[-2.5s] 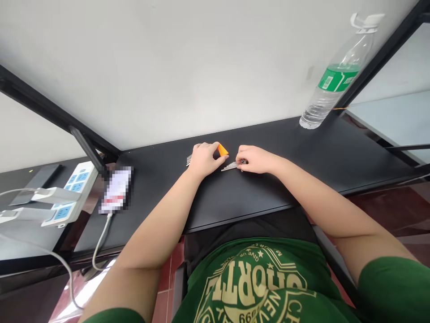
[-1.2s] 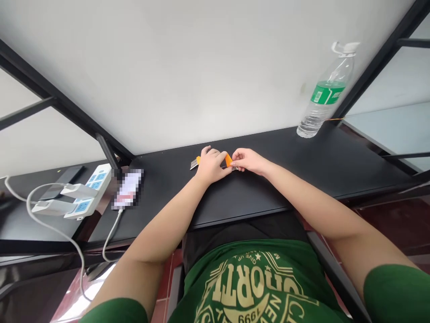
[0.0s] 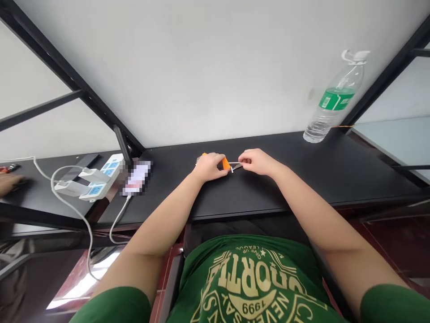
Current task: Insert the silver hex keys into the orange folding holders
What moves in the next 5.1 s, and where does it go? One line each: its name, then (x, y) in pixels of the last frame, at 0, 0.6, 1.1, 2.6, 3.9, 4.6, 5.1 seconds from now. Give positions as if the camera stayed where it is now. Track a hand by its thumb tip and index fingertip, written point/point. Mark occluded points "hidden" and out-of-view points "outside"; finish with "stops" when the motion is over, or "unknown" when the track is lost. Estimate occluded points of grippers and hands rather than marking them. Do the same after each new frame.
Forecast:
right hand: (244, 165)/(241, 167) (243, 162)/(241, 164) (243, 162)/(241, 164) (245, 166)/(242, 168) (238, 164)/(233, 165) (237, 166)/(233, 164) (238, 166)/(240, 169)

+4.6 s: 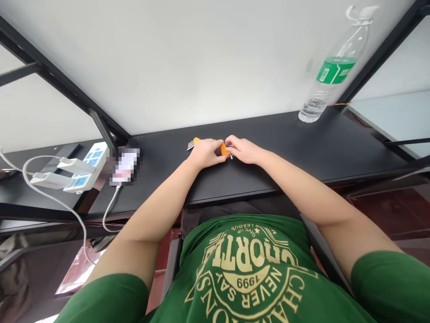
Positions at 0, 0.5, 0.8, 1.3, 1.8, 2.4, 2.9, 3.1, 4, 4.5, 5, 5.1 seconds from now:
right hand: (228, 150)/(224, 148) (230, 150)/(232, 153) (228, 153)/(230, 155) (224, 150)/(229, 152) (226, 145)/(232, 152) (238, 148)/(236, 151) (240, 149)/(241, 154) (241, 154)/(241, 154) (236, 151)/(228, 151) (235, 147)/(229, 150) (232, 150)/(225, 152) (232, 151)/(225, 151)

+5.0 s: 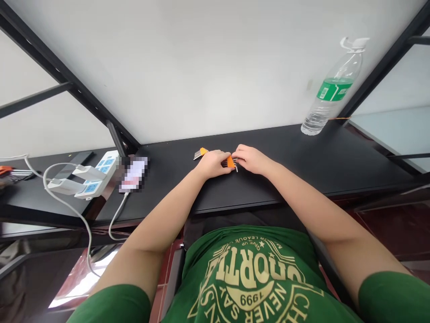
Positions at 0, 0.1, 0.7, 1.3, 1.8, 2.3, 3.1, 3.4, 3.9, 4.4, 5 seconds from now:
right hand: (237, 160)/(231, 162) (238, 161)/(231, 160) (248, 167)/(247, 166) (243, 160)/(240, 162) (242, 156)/(239, 161) (236, 154)/(235, 155) (232, 156)/(233, 156) (232, 153)/(236, 160) (246, 165)/(246, 164) (248, 162)/(247, 162) (242, 155)/(240, 158)

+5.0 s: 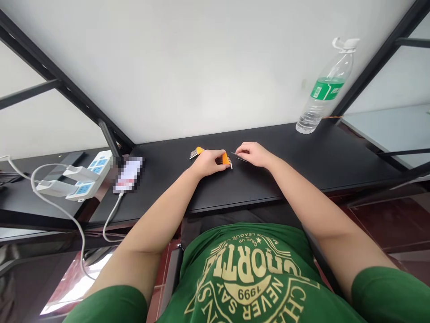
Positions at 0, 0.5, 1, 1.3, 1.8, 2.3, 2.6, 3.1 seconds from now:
left hand: (228, 166)/(221, 164) (229, 167)/(222, 164) (229, 167)/(225, 165) (229, 168)/(225, 165) (230, 167)/(224, 164) (232, 168)/(231, 160) (234, 166)/(232, 157) (230, 162)/(228, 154)
right hand: (239, 154)/(236, 157) (236, 154)/(233, 159) (235, 156)/(234, 162) (235, 157)/(235, 163) (236, 155)/(235, 161) (235, 156)/(233, 156) (232, 153)/(239, 155) (243, 162)/(243, 162)

